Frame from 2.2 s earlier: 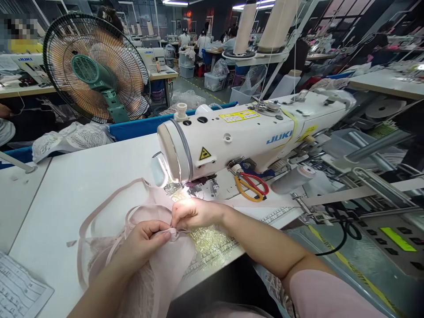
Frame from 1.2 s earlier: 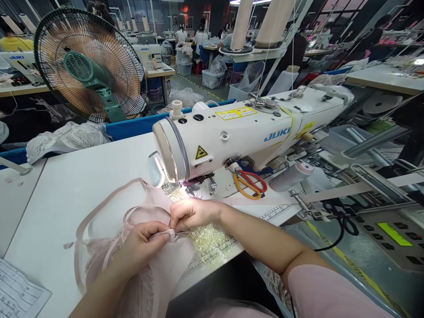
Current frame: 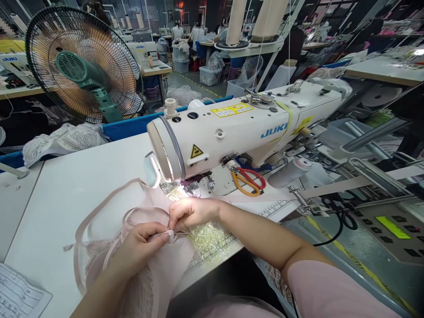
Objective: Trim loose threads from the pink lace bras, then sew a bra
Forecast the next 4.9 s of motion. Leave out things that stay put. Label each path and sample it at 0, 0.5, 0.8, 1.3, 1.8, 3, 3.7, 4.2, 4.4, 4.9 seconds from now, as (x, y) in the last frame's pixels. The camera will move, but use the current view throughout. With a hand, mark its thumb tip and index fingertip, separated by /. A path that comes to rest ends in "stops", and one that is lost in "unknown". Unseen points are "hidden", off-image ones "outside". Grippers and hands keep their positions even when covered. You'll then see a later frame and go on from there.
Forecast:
pink lace bra: (148, 261) (148, 262) (148, 261) (148, 261) (148, 261) (147, 253) stops
left hand: (171, 233)/(171, 243) (171, 232)/(171, 242) (170, 232)/(169, 241) (170, 231)/(169, 239) (169, 229)/(170, 237) (168, 218)/(169, 227) (169, 221)/(169, 230) (169, 220)/(170, 228) (169, 221)/(170, 228) (168, 218)/(166, 228)
right hand: (174, 233)/(172, 234) (175, 232)/(171, 233) (174, 233)/(171, 234) (172, 234)/(172, 233) (172, 233)/(170, 232) (170, 221)/(169, 221) (170, 222)/(169, 222) (171, 220)/(170, 222) (171, 221)/(170, 222) (168, 222)/(168, 222)

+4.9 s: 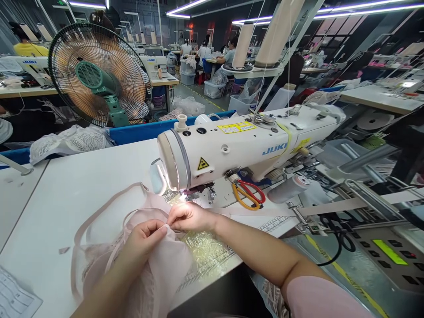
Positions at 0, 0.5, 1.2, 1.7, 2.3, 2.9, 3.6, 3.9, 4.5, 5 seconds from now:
pink lace bra: (146, 259) (147, 259) (147, 257) (147, 258) (146, 267) (146, 271) (149, 270) (145, 268) stops
left hand: (169, 226)/(167, 236) (170, 227)/(169, 235) (170, 226)/(172, 233) (169, 225)/(169, 233) (167, 230)/(165, 241) (170, 237)/(167, 247) (174, 237)/(171, 245) (171, 238)/(174, 235) stops
right hand: (169, 230)/(168, 230) (169, 224)/(168, 228) (172, 235)/(168, 219) (169, 230)/(167, 224) (217, 205)/(215, 208) (421, 230)/(389, 240) (251, 239)/(247, 236) (178, 247)/(172, 245) (181, 245)/(175, 248) (181, 245)/(175, 249)

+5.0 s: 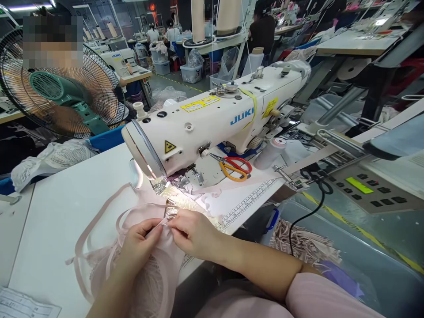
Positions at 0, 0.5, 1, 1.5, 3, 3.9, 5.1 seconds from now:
left hand: (165, 225)/(168, 222) (165, 225)/(168, 222) (159, 228)/(162, 221) (152, 234)/(165, 219) (157, 238)/(172, 228) (160, 235)/(173, 226) (157, 232)/(170, 226)
right hand: (174, 230)/(170, 234) (174, 230)/(173, 236) (174, 232)/(174, 238) (171, 233)/(177, 238) (173, 224)/(165, 226) (176, 223)/(171, 220) (201, 184)/(204, 189)

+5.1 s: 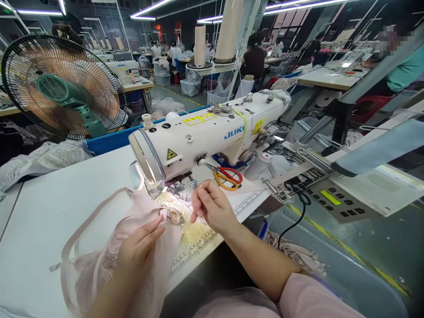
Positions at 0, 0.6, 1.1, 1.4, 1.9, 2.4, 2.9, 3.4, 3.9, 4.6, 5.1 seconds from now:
pink lace bra: (136, 254) (143, 245) (160, 256) (174, 265) (214, 292) stops
right hand: (198, 189)/(200, 194) (300, 166)/(299, 168) (281, 158)/(273, 165) (289, 167)/(271, 173) (283, 175)/(272, 182) (265, 154)/(269, 162) (260, 155)/(264, 161) (283, 167)/(277, 173) (226, 228)/(228, 228) (227, 222)/(229, 218) (226, 224)/(231, 225)

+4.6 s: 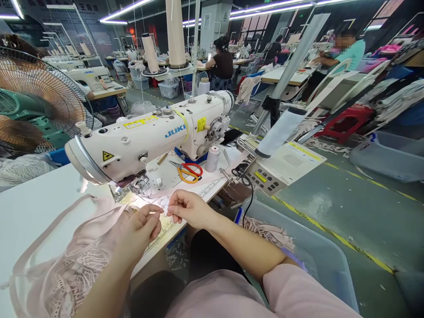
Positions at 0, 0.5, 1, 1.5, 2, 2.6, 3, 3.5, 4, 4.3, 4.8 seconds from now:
pink lace bra: (87, 255) (87, 255) (87, 255) (87, 253) (78, 263) (77, 254) (70, 244) (71, 231) (74, 231) (73, 232) (78, 229)
left hand: (161, 210)/(162, 211) (168, 215)/(167, 213) (162, 213)/(163, 219) (140, 226)/(143, 231) (97, 225)/(102, 225) (113, 225)/(118, 229) (110, 225)/(114, 218) (107, 224)/(107, 227) (106, 226)/(108, 227) stops
right hand: (166, 210)/(170, 208) (167, 213)/(170, 213) (172, 208)/(174, 209) (218, 180)/(219, 182) (206, 197)/(205, 201) (222, 167)/(227, 167) (164, 197)/(162, 202) (118, 214)/(115, 217) (118, 213)/(116, 217) (121, 212)/(119, 218) (124, 212)/(124, 216)

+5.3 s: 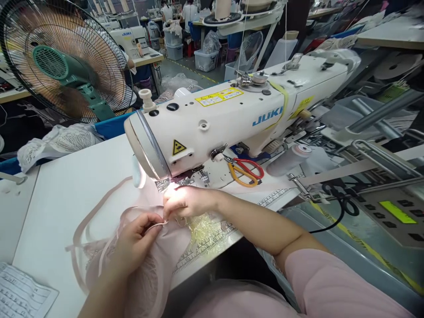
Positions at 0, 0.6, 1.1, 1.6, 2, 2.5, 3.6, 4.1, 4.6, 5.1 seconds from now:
pink lace bra: (140, 253) (139, 264) (138, 264) (139, 264) (140, 263) (141, 263) (141, 263) (141, 262) (138, 258) (129, 253)
left hand: (160, 224)/(162, 224) (156, 231)/(156, 239) (157, 230)/(158, 240) (158, 232)/(158, 241) (159, 233)/(159, 242) (160, 233)/(159, 244) (158, 232)/(161, 241) (160, 231)/(161, 240) (157, 233)/(161, 239) (147, 234)/(156, 236)
right hand: (169, 216)/(167, 222) (163, 230)/(162, 229) (164, 232)/(163, 229) (168, 235)/(163, 231) (169, 234)/(164, 232) (170, 234)/(164, 231) (167, 234)/(164, 231) (167, 236)/(163, 231) (167, 236)/(164, 227) (162, 216)/(165, 220)

